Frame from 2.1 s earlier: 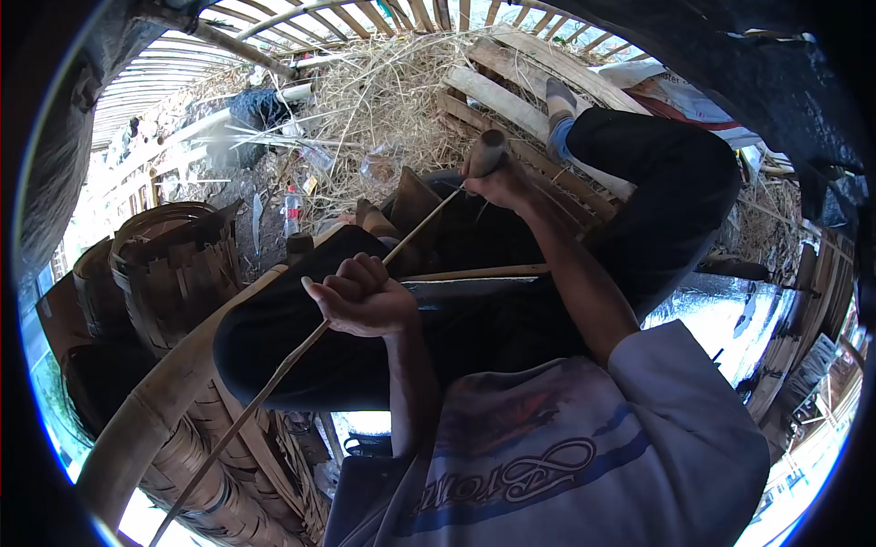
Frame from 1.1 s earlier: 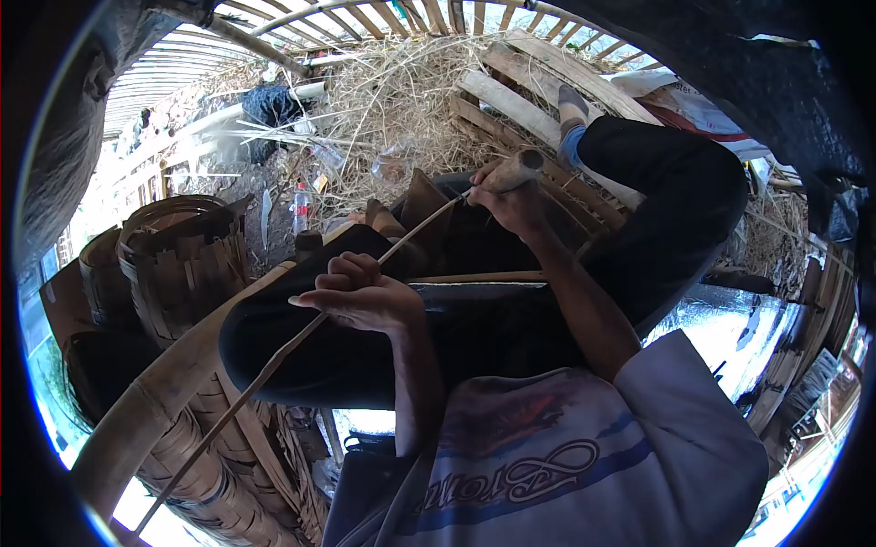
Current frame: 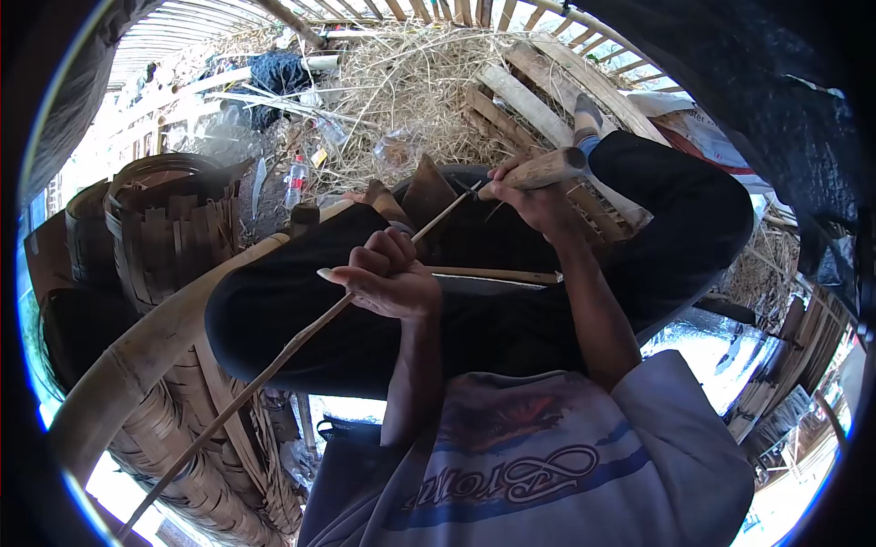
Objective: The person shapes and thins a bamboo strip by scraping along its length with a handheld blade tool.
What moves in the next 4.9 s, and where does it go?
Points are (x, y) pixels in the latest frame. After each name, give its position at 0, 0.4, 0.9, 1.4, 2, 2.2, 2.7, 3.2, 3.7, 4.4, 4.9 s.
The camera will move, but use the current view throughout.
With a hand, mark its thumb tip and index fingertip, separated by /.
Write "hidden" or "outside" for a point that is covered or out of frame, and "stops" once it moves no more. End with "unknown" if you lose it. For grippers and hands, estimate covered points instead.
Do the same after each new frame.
long thin bamboo strip: (334, 310) (340, 310) (323, 294) (333, 297) (328, 298) (328, 295) (320, 291) (317, 288) (291, 338) (298, 333) (292, 324)
knife with long wooden handle: (523, 176) (511, 178) (538, 168) (532, 179) (521, 175) (523, 170) (543, 164) (556, 171) (592, 186) (604, 297) (602, 341)
left hand: (321, 274)/(379, 277) (333, 274)/(386, 281) (312, 257)/(363, 269) (312, 263)/(363, 275) (311, 257)/(363, 273) (313, 254)/(365, 273) (305, 263)/(356, 266) (321, 263)/(356, 249) (231, 396)/(279, 346) (245, 389)/(296, 342) (244, 388)/(297, 338)
right hand: (495, 188)/(501, 181) (492, 195)/(496, 188) (519, 188)/(527, 184) (504, 184)/(509, 179) (497, 185)/(502, 179) (500, 183)/(505, 179) (521, 163)/(523, 161) (526, 166)/(535, 163) (575, 159)/(584, 163) (613, 301)/(634, 289) (619, 390)/(646, 369)

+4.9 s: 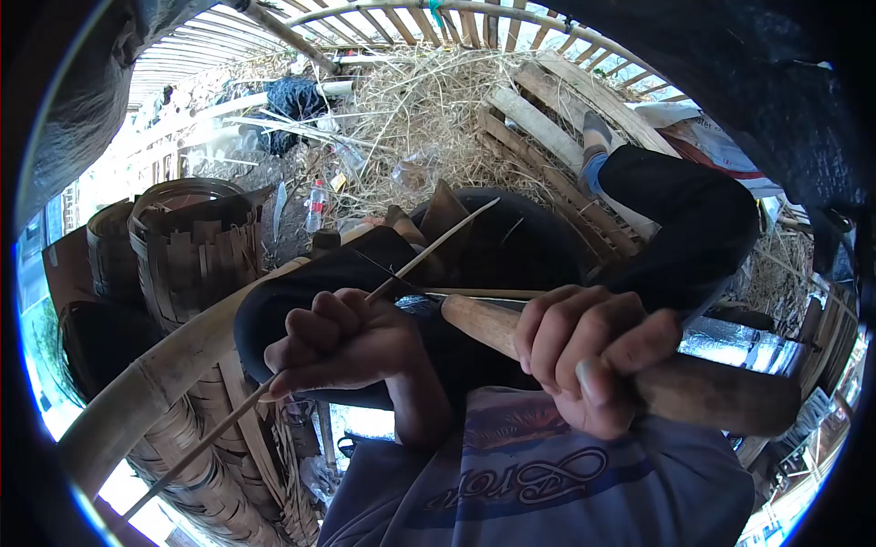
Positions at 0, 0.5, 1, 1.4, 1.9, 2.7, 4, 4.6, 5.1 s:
long thin bamboo strip: (318, 345) (331, 355) (333, 350) (337, 356) (339, 349) (339, 343) (339, 338) (332, 340) (330, 326)
knife with long wooden handle: (582, 358) (592, 421) (605, 406) (586, 395) (594, 397) (561, 209) (544, 197) (551, 185) (554, 185)
left hand: (273, 400)/(322, 356) (287, 406)/(331, 358) (281, 394)/(330, 351) (295, 408)/(339, 357) (289, 403)/(336, 355) (280, 390)/(331, 348) (277, 392)/(329, 352) (271, 390)/(322, 352) (273, 367)/(319, 334)
right hand: (596, 401)/(623, 383) (550, 484)/(617, 442) (583, 438)/(619, 403) (565, 458)/(616, 425) (560, 436)/(610, 408) (527, 202)/(544, 202) (516, 192)/(526, 193) (532, 180)/(536, 179) (538, 180)/(538, 187)

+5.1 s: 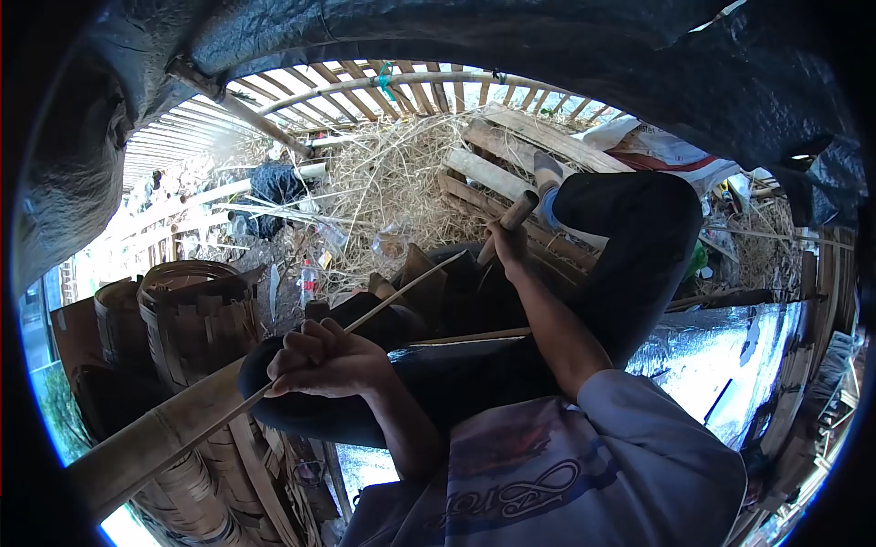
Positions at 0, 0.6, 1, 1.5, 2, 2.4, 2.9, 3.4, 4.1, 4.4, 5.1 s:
long thin bamboo strip: (312, 356) (297, 370) (311, 364) (312, 360) (312, 357) (312, 356) (314, 353) (325, 358) stops
knife with long wooden handle: (506, 227) (500, 217) (496, 262) (466, 267) (478, 293) (484, 252) (505, 225) (490, 220) (466, 220) (469, 209) (472, 211)
left hand: (269, 388)/(305, 363) (258, 390)/(292, 372) (275, 393)/(307, 367) (274, 387)/(306, 364) (277, 389)/(305, 362) (277, 388)/(305, 361) (279, 386)/(305, 361) (288, 396)/(317, 368) (284, 406)/(319, 370) (285, 407)/(321, 371) (276, 404)/(316, 366)
right hand: (491, 225)/(492, 232) (478, 210)/(484, 222) (462, 256)/(481, 257) (430, 261)/(448, 262) (435, 288)/(464, 297) (453, 245)/(467, 248) (484, 222)/(487, 235) (465, 219)/(474, 221) (441, 236)/(455, 238) (443, 223)/(452, 227) (445, 223)/(456, 231)

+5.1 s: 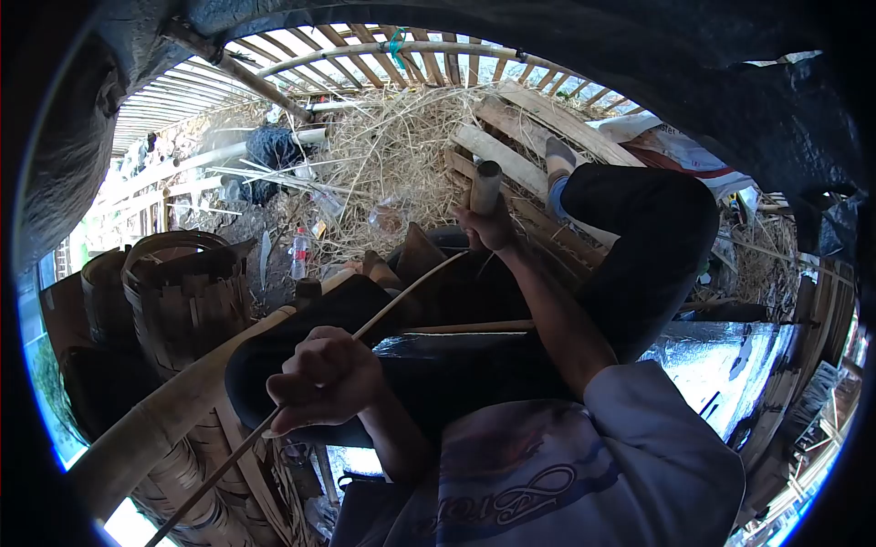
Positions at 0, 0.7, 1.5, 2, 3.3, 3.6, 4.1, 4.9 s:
long thin bamboo strip: (315, 376) (303, 377) (289, 378) (295, 380) (301, 370) (330, 358) (340, 292) (250, 270)
knife with long wooden handle: (483, 200) (491, 201) (529, 274) (507, 328) (467, 254) (480, 230) (472, 239) (435, 243)
right hand: (452, 211)/(463, 220) (469, 203)/(477, 216) (520, 245)/(537, 233) (455, 310)/(495, 295) (455, 262)/(464, 259) (469, 246)/(477, 239) (469, 256)/(478, 245) (435, 264)/(437, 242)

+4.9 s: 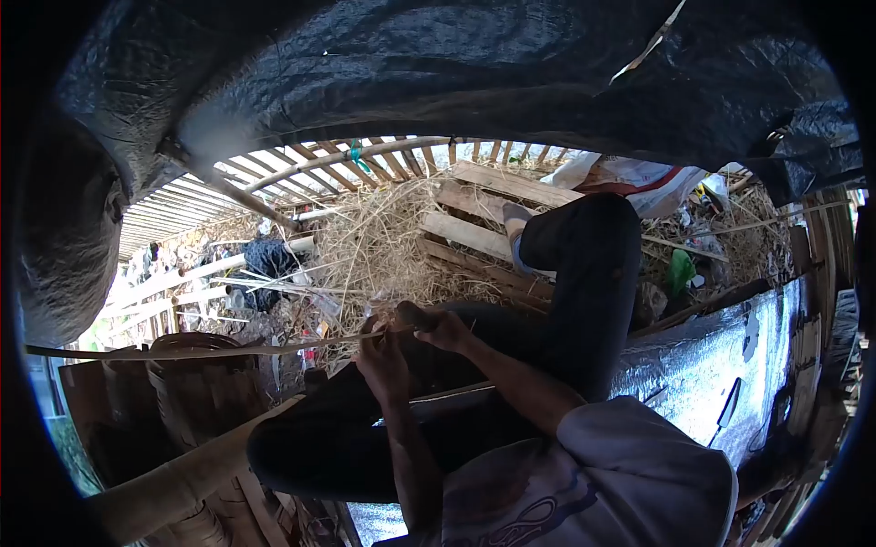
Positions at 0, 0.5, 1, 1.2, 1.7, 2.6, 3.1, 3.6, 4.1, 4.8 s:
long thin bamboo strip: (260, 350) (229, 407) (253, 389) (254, 394) (253, 393) (253, 407) (252, 395) (247, 380) (250, 391) (253, 385)
knife with long wooden handle: (413, 319) (414, 323) (415, 318) (416, 318) (418, 317) (417, 320) (456, 259) (436, 280) (443, 309) (435, 350)
left hand: (389, 329)/(378, 320) (173, 401)/(183, 373) (241, 397)/(233, 380) (253, 397)/(247, 389) (258, 409)/(247, 403) (178, 454)/(170, 406) (197, 407)/(233, 405) (209, 393)/(235, 381) (227, 398)/(248, 389) (225, 397)/(253, 389)
right hand: (416, 337)/(415, 318) (419, 337)/(423, 325) (418, 334)/(423, 322) (420, 336)/(424, 324) (423, 334)/(427, 323) (422, 336)/(423, 322) (430, 259)/(435, 258) (382, 283)/(410, 269) (419, 279)/(439, 274) (369, 331)/(417, 323)

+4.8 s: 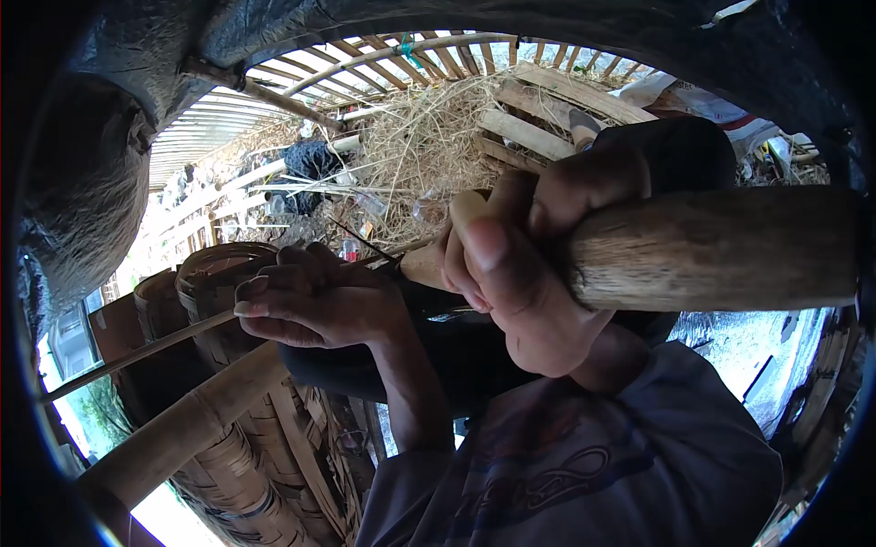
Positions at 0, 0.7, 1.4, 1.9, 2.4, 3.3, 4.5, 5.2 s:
long thin bamboo strip: (281, 298) (279, 287) (267, 288) (272, 283) (273, 279) (287, 285) (289, 281) (297, 276)
knife with long wooden handle: (554, 256) (514, 204) (514, 195) (561, 185) (519, 190) (538, 171) (548, 163) (529, 165)
left hand: (245, 318)/(280, 304) (243, 294)/(268, 288) (245, 298)/(266, 292) (245, 285)/(279, 282) (240, 287)/(276, 286) (242, 293)/(277, 292) (244, 283)/(277, 278) (243, 287)/(274, 285)
right hand: (451, 221)/(531, 212) (444, 179)/(489, 180) (448, 184)/(480, 172) (467, 162)/(520, 156) (450, 181)/(483, 177) (486, 151)/(511, 156) (486, 151)/(513, 154) (480, 167)/(501, 161)

